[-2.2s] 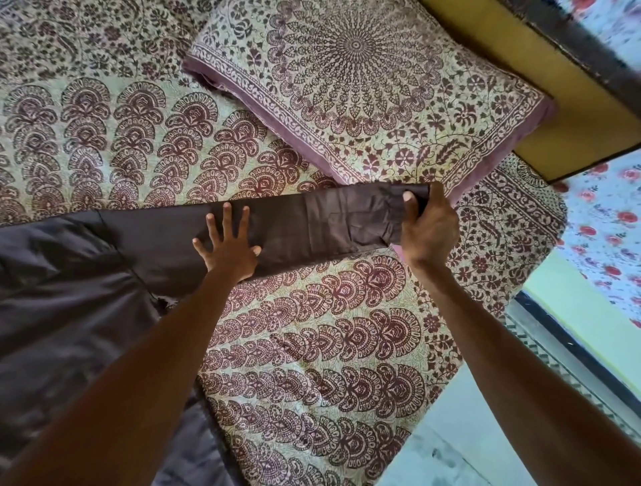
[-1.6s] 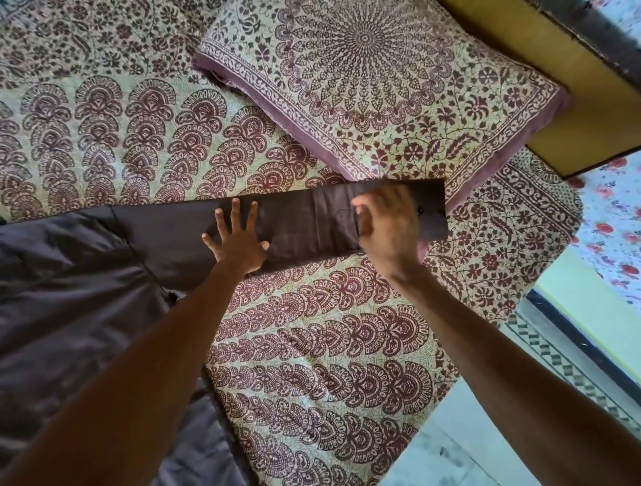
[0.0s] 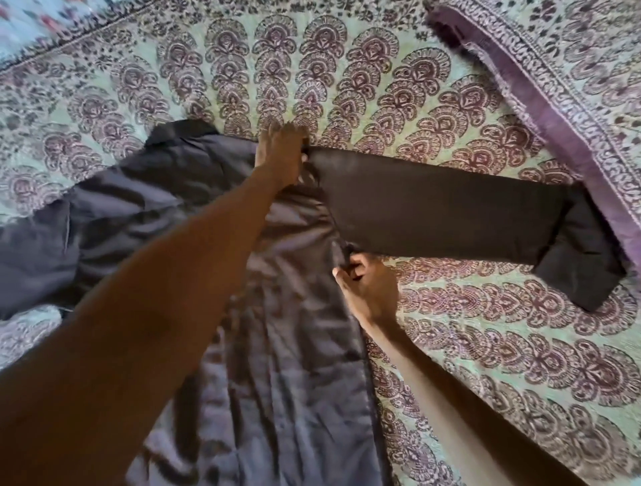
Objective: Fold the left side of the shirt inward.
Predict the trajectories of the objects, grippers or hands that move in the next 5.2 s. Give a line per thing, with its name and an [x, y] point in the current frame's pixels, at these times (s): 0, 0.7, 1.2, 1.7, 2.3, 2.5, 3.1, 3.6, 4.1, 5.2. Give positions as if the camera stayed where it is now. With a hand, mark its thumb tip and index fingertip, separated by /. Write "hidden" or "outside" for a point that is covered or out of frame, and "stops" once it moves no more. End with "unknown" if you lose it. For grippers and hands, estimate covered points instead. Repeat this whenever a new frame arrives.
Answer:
dark brown long-sleeved shirt: [255, 316] [158, 328] [147, 346] [136, 377] [125, 424] [131, 435] [135, 472] [136, 468] [129, 432] [182, 360]
right hand: [338, 264]/[347, 264] [193, 303]/[214, 271] [211, 386]/[234, 357] outside outside outside outside outside [352, 440]/[357, 424] [375, 352]/[373, 335]

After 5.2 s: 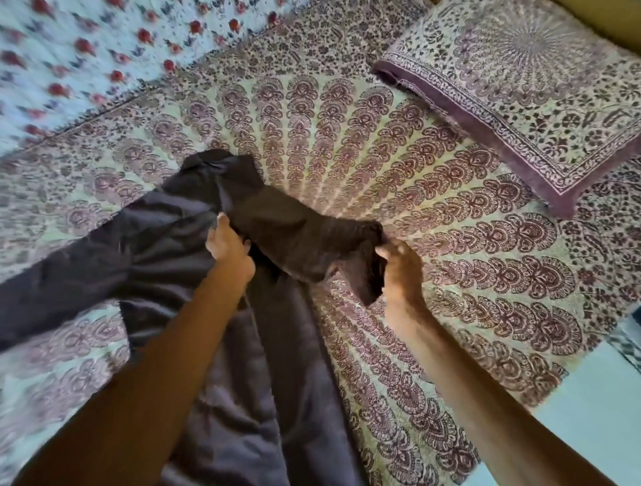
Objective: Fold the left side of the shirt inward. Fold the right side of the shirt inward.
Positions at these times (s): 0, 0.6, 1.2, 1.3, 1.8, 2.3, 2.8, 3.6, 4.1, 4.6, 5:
dark brown long-sleeved shirt: [225, 326] [223, 344] [230, 328] [231, 327] [230, 320] stops
left hand: [223, 214]/[227, 221] [260, 373]/[258, 375] [257, 404]/[252, 403] [261, 411]/[252, 415] [239, 327]/[236, 315] [209, 233]/[214, 232] [226, 214]/[226, 219] [238, 294]/[232, 268] [264, 346]/[254, 312] [272, 417]/[273, 382] [147, 363]/[151, 350]
right hand: [378, 248]/[375, 237] [320, 459]/[315, 446] [330, 471]/[336, 480] [333, 472]/[345, 476] [296, 343]/[296, 341] [255, 222]/[247, 205] [250, 200]/[252, 173] [247, 258]/[259, 232] [286, 341]/[296, 309] [326, 429]/[331, 414] [204, 397]/[214, 396]

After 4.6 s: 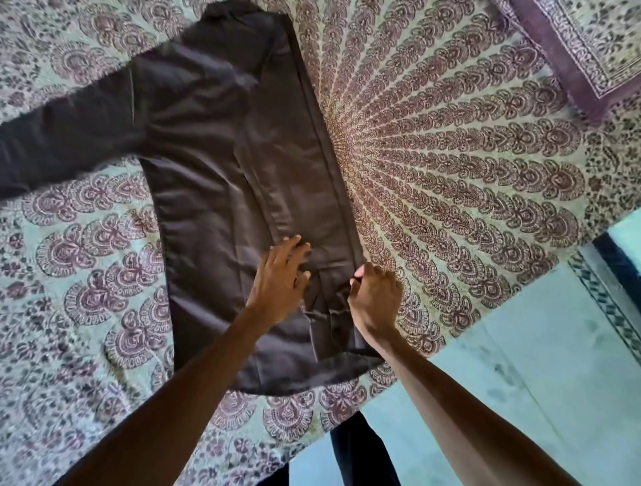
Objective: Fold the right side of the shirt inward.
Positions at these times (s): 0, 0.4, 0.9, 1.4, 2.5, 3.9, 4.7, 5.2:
dark brown long-sleeved shirt: [255, 200] [255, 200] [255, 200] [271, 192] [285, 202] [290, 208] [291, 205] [279, 202]
left hand: [305, 274]/[306, 245] [181, 217]/[184, 206] [114, 129]/[115, 124] [122, 62]/[117, 64] [213, 125]/[211, 107] [269, 333]/[275, 332] [269, 203]/[284, 202] [223, 153]/[234, 133]
right hand: [352, 287]/[358, 276] [245, 247]/[252, 249] [133, 187]/[153, 185] [145, 168]/[152, 173] [245, 194]/[264, 199] [293, 353]/[314, 351] [299, 304]/[316, 293] [263, 221]/[270, 217]

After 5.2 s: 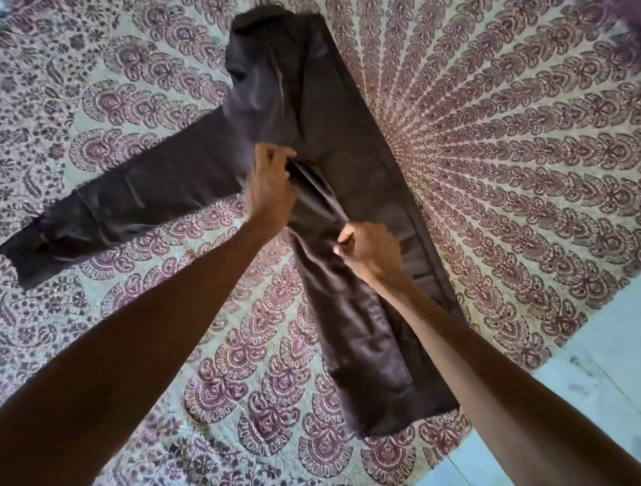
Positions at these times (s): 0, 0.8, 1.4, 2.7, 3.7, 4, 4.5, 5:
dark brown long-sleeved shirt: [340, 220] [326, 217] [330, 235] [354, 234] [341, 209] [331, 178] [321, 170] [324, 165]
left hand: [282, 178]/[292, 155] [211, 198]/[212, 208] [247, 137]/[265, 144] [341, 316]/[350, 319] [263, 168]/[269, 159] [226, 77]/[227, 39] [204, 47]/[213, 48] [204, 29]/[200, 34]
right hand: [334, 247]/[340, 241] [216, 210]/[219, 226] [260, 224]/[269, 212] [372, 361]/[388, 364] [330, 174]/[330, 174] [305, 111]/[304, 96] [287, 88]/[291, 91] [286, 82]/[295, 86]

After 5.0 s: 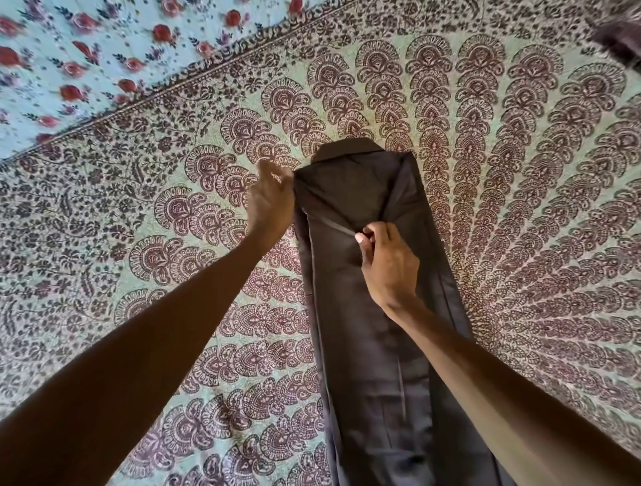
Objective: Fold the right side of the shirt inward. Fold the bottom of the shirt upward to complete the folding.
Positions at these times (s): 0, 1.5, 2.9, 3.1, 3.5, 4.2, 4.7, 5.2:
dark brown long-sleeved shirt: [386, 321] [388, 339] [388, 339] [388, 339] [393, 362] [392, 359] [379, 301] [379, 302]
left hand: [287, 171]/[281, 170] [335, 331]/[328, 305] outside outside outside outside [336, 401]/[348, 409] [327, 375]/[324, 368]
right hand: [362, 234]/[370, 236] [360, 323]/[371, 285] outside outside outside outside [475, 377]/[484, 409] [479, 362]/[480, 372]

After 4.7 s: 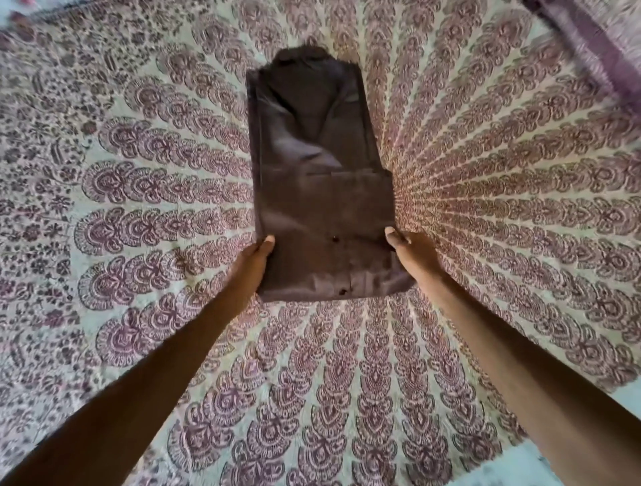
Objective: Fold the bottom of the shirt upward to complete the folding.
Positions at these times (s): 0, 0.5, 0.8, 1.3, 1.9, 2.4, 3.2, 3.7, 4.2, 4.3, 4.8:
dark brown long-sleeved shirt: [322, 190] [322, 187] [322, 185] [321, 186] [322, 184] [317, 176] [306, 108] [304, 119] [323, 196] [328, 246] [335, 319]
left hand: [274, 237]/[284, 247] [269, 224]/[269, 225] [267, 244]/[259, 246] [262, 245]/[243, 241] [243, 223]/[264, 206] [260, 201]/[269, 192] [246, 126]/[242, 139] [259, 142]/[234, 148] [279, 211]/[272, 215] [283, 269]/[275, 269] [278, 330]/[267, 326]
right hand: [386, 229]/[390, 252] [389, 215]/[391, 226] [390, 231]/[395, 237] [385, 230]/[399, 216] [410, 217]/[380, 192] [385, 189]/[369, 179] [372, 103]/[372, 117] [360, 127]/[384, 130] [362, 211]/[368, 208] [365, 262]/[373, 256] [374, 319]/[380, 300]

